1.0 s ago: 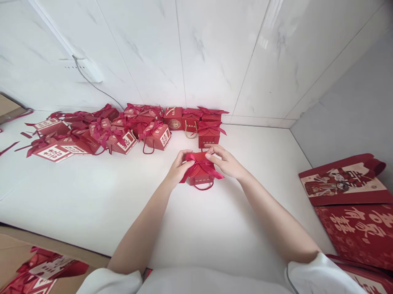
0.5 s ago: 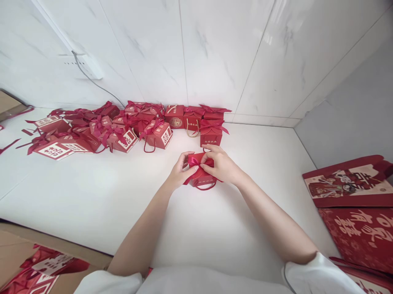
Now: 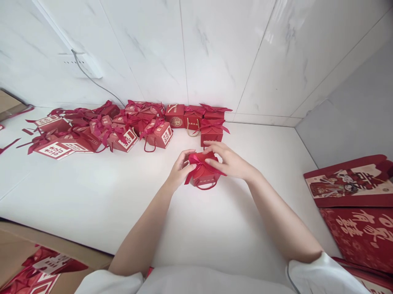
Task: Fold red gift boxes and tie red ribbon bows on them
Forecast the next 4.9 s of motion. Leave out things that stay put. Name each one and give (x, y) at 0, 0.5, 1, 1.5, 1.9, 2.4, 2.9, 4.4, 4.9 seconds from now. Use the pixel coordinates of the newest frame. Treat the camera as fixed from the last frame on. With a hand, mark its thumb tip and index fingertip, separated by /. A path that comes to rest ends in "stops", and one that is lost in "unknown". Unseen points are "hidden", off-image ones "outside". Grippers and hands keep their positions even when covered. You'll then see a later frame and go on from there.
red gift box with ribbon bow and gold emblem: (203, 170) (205, 170) (207, 172) (209, 175) (207, 174) (207, 174) (206, 175) (204, 171) (200, 170)
left hand: (197, 164)/(197, 153) (199, 157)/(200, 156) (202, 154)/(202, 157) (207, 156)/(208, 157) (203, 156)/(203, 159) (201, 162)/(202, 156) (199, 159)/(201, 162) (196, 157)/(195, 168) (193, 161)/(191, 153)
right hand: (209, 160)/(205, 157) (217, 153)/(215, 158) (213, 150)/(212, 163) (217, 144)/(215, 162) (219, 160)/(209, 147) (218, 167)/(208, 154) (214, 165)/(208, 154) (211, 155)/(210, 148) (208, 158)/(208, 153)

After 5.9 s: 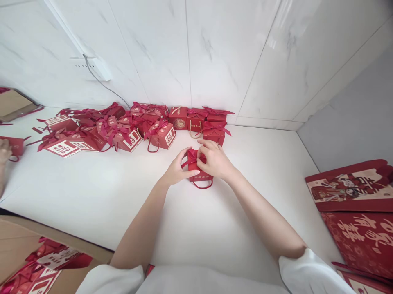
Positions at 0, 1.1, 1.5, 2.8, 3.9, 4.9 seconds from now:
red gift box with ribbon bow and gold emblem: (200, 167) (202, 168) (202, 168) (207, 151) (209, 167) (210, 168)
left hand: (198, 172)/(193, 147) (190, 157)/(190, 161) (187, 166)/(186, 170) (203, 162)/(196, 139) (194, 162)/(203, 150) (214, 162)/(209, 151)
right hand: (199, 161)/(199, 160) (219, 150)/(217, 153) (216, 170)/(224, 178) (226, 156)/(219, 144) (242, 159)/(237, 159) (223, 154)/(225, 159)

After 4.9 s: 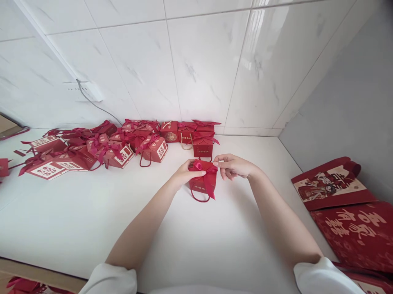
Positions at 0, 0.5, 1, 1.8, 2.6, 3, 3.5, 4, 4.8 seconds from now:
red gift box with ribbon bow and gold emblem: (203, 178) (205, 178) (205, 178) (205, 179) (205, 181) (205, 180) (203, 177) (202, 169) (211, 165)
left hand: (207, 172)/(201, 162) (208, 174)/(203, 164) (206, 169)/(206, 163) (209, 171)/(206, 170) (198, 168)/(204, 163) (200, 162)/(200, 164) (190, 194)/(200, 163) (194, 172)/(194, 163) (199, 172)/(199, 157)
right hand: (214, 163)/(217, 168) (206, 162)/(210, 163) (219, 172)/(216, 170) (215, 164)/(209, 166) (220, 168)/(210, 160) (213, 166)/(210, 165) (211, 192)/(215, 156) (213, 173)/(208, 160) (211, 176)/(229, 157)

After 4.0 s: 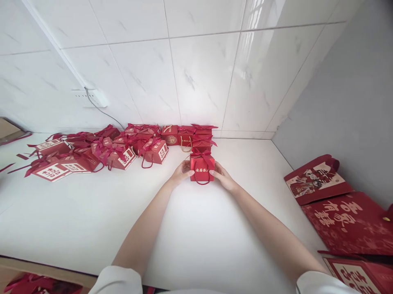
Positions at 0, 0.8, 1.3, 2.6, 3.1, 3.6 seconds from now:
red gift box with ribbon bow and gold emblem: (201, 168) (210, 164) (207, 166) (206, 163) (200, 164) (195, 162)
left hand: (194, 171)/(194, 164) (199, 170)/(198, 157) (199, 173)/(200, 162) (189, 161)/(209, 170) (180, 157)/(199, 159) (177, 157)/(192, 153)
right hand: (211, 171)/(207, 160) (210, 174)/(226, 156) (216, 169)/(216, 156) (217, 173)/(224, 157) (210, 178)/(210, 166) (214, 176)/(209, 169)

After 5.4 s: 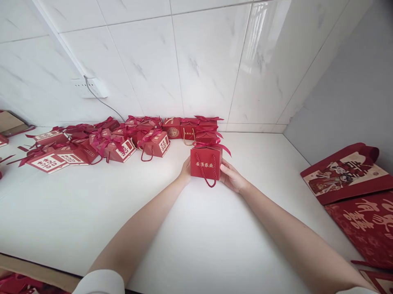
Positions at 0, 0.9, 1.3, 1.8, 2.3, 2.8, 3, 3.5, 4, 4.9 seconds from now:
red gift box with ribbon bow and gold emblem: (206, 163) (197, 147) (197, 147) (203, 150) (210, 160) (211, 164) (212, 164) (214, 163) (212, 160) (203, 174)
left hand: (202, 155)/(204, 153) (182, 150)/(199, 150) (181, 148)/(200, 150) (207, 163)/(191, 147) (178, 153)/(185, 163) (199, 163)/(198, 148) (199, 162)/(199, 155) (180, 149)/(177, 155) (181, 149)/(183, 152) (183, 154)/(189, 137)
right hand: (219, 165)/(211, 155) (223, 159)/(212, 159) (221, 161)/(210, 160) (230, 156)/(221, 158) (226, 156)/(227, 154) (226, 160)/(226, 162) (228, 157)/(228, 160) (244, 148)/(242, 152) (245, 146)/(240, 149) (238, 152)/(218, 154)

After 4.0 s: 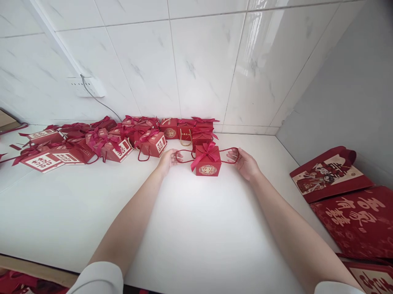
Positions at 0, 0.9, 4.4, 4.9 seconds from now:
red gift box with ribbon bow and gold emblem: (207, 161) (198, 175) hidden hidden
left hand: (177, 150)/(179, 153) (180, 156)/(185, 139) unknown
right hand: (239, 148)/(234, 151) (232, 154)/(213, 156) (224, 167)/(219, 166) (221, 166)/(217, 165)

